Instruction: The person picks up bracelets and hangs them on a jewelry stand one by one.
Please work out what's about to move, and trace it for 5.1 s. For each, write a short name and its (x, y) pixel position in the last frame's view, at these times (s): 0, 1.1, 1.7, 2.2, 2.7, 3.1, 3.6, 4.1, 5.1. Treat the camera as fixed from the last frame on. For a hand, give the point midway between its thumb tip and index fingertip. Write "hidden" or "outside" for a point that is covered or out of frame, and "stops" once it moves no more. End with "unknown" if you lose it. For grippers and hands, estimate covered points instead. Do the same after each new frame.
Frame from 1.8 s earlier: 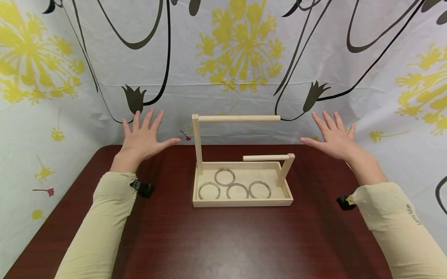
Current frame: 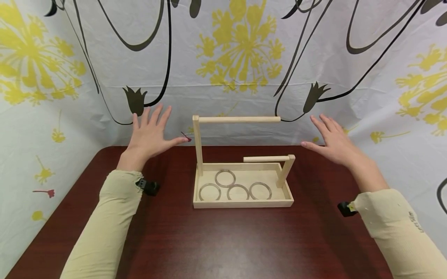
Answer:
right hand: (312, 130) (307, 132) (304, 136) (302, 139) (297, 141) (293, 144) (287, 147) (280, 151) (263, 161)

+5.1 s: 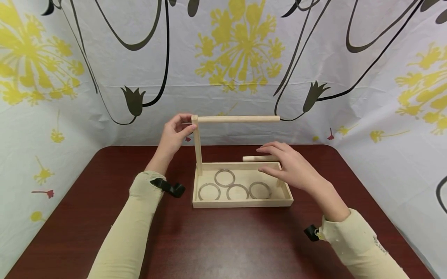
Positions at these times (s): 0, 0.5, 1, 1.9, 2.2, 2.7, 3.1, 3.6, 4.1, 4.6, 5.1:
right hand: (262, 161) (253, 164) (247, 165) (239, 171) (237, 174) (234, 177) (233, 178) (231, 180) (229, 179) (231, 173) (232, 173)

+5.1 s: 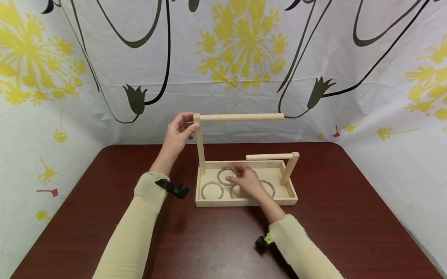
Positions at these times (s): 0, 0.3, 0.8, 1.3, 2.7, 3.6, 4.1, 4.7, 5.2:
translucent pale pink bangle: (228, 177) (226, 176) (225, 176) (224, 176) (217, 172) (216, 171) (216, 170) (217, 167) (221, 162)
right hand: (234, 172) (231, 174) (229, 176) (229, 176) (221, 171) (220, 171) (219, 170) (220, 167) (225, 162)

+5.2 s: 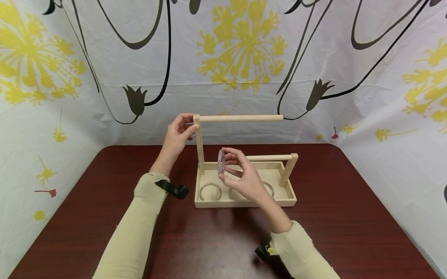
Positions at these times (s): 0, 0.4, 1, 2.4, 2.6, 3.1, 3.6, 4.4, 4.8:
translucent pale pink bangle: (221, 163) (227, 157) (240, 148) (270, 132) (273, 130) (281, 125) (277, 123) (264, 121) (257, 122)
right hand: (225, 163) (231, 158) (245, 149) (275, 132) (279, 130) (287, 126) (283, 124) (268, 124) (262, 125)

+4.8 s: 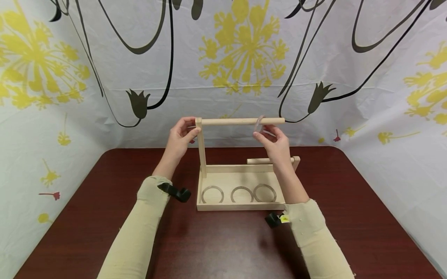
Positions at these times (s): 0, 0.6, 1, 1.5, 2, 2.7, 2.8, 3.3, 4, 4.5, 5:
translucent pale pink bangle: (258, 125) (251, 125) (248, 125) stops
right hand: (264, 128) (257, 129) (254, 129) (254, 130) (256, 130) (261, 135) (262, 136) (260, 142) (243, 158) (231, 173) (225, 180)

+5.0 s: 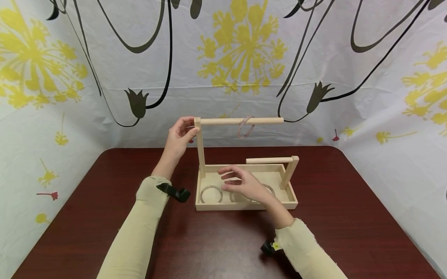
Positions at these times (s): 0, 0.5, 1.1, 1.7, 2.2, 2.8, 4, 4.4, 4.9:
translucent pale pink bangle: (212, 195) (212, 195) (212, 195) (211, 193) (211, 189) (212, 183) (217, 175) (221, 171) (226, 165)
right hand: (224, 180) (218, 187) (216, 193) (215, 192) (214, 188) (215, 182) (219, 173) (223, 170) (229, 164)

